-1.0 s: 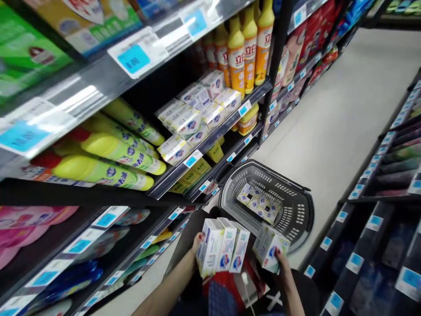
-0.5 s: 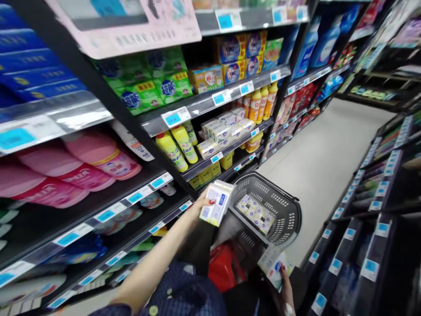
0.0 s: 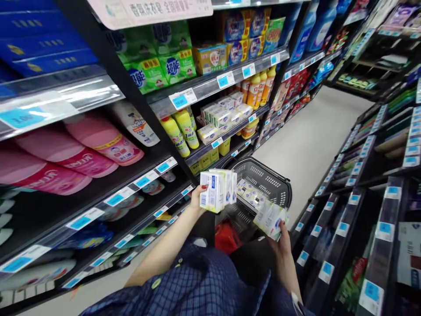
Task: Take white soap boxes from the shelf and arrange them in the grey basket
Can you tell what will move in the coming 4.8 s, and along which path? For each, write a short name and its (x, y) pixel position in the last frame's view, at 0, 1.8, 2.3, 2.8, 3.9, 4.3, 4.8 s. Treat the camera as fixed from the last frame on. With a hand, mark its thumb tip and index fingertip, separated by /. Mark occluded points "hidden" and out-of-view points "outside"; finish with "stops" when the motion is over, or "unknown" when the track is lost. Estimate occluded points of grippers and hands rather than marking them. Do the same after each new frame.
white soap box: (271, 219) (234, 214) (272, 195) (271, 178) (272, 186) (272, 191) (262, 198)
white soap box: (228, 187) hidden hidden (238, 176) (243, 179) (238, 178) (236, 180)
white soap box: (212, 191) hidden hidden (232, 175) (237, 177) (232, 177) (230, 179)
right hand: (280, 219)/(275, 216) (230, 214)/(233, 209) (272, 195)/(273, 194) (270, 180)/(273, 178) (273, 188)/(273, 187) (273, 187)/(269, 191) (262, 200)/(265, 196)

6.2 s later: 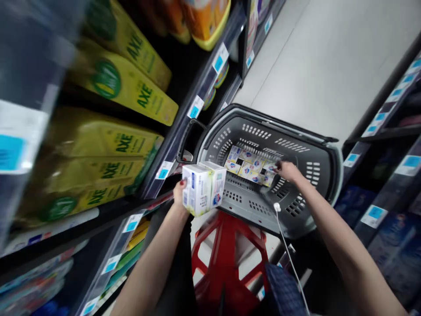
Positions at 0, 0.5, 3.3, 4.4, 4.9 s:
white soap box: (178, 276) hidden hidden hidden (140, 280)

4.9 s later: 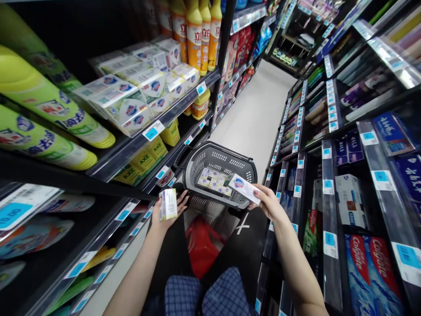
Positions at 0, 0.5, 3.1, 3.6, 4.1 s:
white soap box: (245, 189) (259, 182) (230, 184) stops
white soap box: (168, 204) (171, 202) (175, 194) stops
left hand: (163, 200)/(175, 193) (167, 196)/(179, 191) (180, 199)/(185, 191) (179, 197)/(182, 191) (176, 200)/(179, 194)
right hand: (253, 192)/(248, 189) (271, 181)/(253, 187) (227, 187)/(233, 189) (229, 182)/(235, 183) (229, 182)/(230, 180)

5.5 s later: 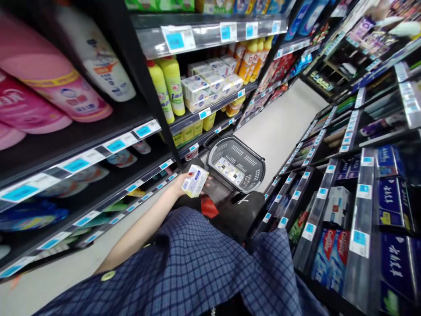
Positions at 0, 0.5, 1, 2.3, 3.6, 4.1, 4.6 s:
white soap box: (195, 181) (183, 188) (195, 191) (241, 169) (238, 182) (232, 184) (230, 160)
left hand: (193, 174)/(205, 174) (180, 183)/(194, 177) (193, 184)/(210, 181) (242, 157)/(237, 163) (234, 196)/(236, 172) (223, 190)/(233, 172) (199, 168)/(191, 162)

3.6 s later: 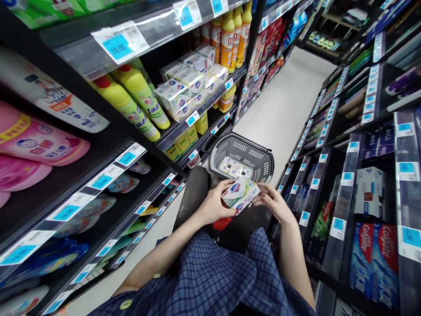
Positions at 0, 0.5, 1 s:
white soap box: (240, 194) (237, 191) (234, 158)
left hand: (238, 213)/(236, 182) (228, 200)/(236, 178) (201, 178)/(192, 172)
right hand: (259, 194)/(254, 185) (241, 201)/(238, 184) (236, 163)/(239, 158)

